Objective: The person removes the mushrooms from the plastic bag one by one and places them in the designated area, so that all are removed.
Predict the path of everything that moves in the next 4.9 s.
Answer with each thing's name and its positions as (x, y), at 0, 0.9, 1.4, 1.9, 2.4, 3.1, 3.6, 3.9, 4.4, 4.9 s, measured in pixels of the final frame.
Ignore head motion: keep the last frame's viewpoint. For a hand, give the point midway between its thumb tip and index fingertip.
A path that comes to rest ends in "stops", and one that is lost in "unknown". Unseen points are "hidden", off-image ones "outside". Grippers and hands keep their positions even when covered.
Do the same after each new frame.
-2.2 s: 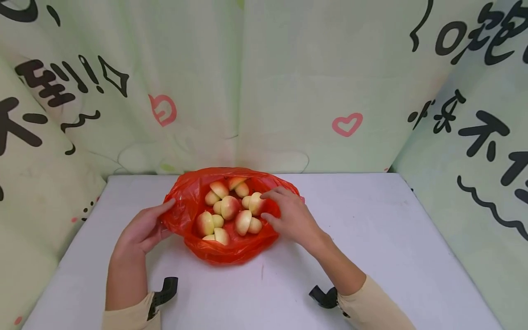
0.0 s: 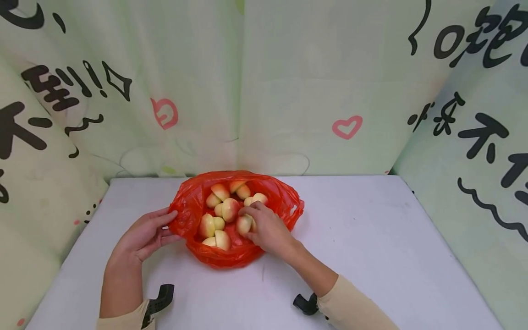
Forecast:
red-capped toy mushroom: (246, 225) (246, 224) (248, 219) (260, 210) (280, 196) (305, 180) (314, 183) (313, 187) (313, 193) (313, 196)
right hand: (249, 224) (249, 223) (252, 218) (262, 210) (281, 194) (309, 177) (317, 180) (318, 185) (317, 191) (317, 194)

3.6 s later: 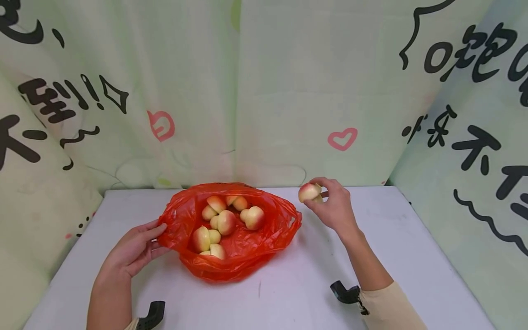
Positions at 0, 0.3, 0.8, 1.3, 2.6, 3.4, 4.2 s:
red-capped toy mushroom: (310, 193) (310, 198) (309, 204) (310, 207) (309, 209) (310, 210) (311, 213)
right hand: (314, 190) (314, 195) (314, 202) (314, 205) (313, 207) (314, 197) (302, 191)

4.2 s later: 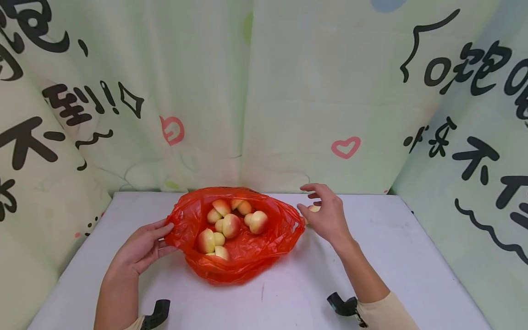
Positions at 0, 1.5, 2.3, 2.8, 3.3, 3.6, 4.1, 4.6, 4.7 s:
right hand: (306, 196) (248, 228) (231, 244) (230, 251) stops

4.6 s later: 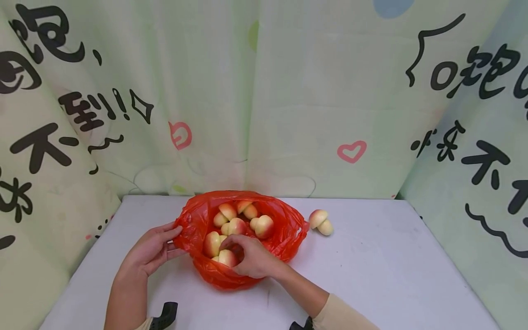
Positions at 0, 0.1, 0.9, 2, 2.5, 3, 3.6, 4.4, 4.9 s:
red-capped toy mushroom: (225, 258) (226, 258) (232, 254) (240, 245) (248, 241) (259, 237) (276, 234) (300, 230) (316, 228)
right hand: (234, 257) (235, 256) (239, 250) (246, 241) (253, 238) (266, 235) (285, 232) (308, 228) (322, 226)

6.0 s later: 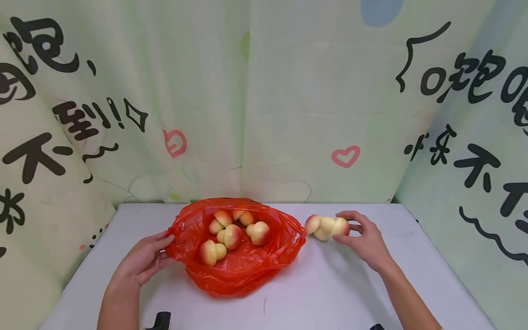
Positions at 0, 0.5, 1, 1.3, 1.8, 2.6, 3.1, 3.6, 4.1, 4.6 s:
right hand: (341, 223) (343, 222) (344, 221) (343, 222) (342, 225) (338, 227) (339, 226) (344, 220) (347, 212) (326, 208)

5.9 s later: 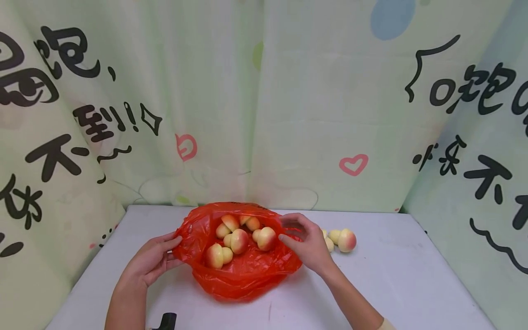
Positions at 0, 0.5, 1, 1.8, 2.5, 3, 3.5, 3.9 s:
right hand: (287, 225) (278, 226) (274, 228) (268, 232) (266, 235) stops

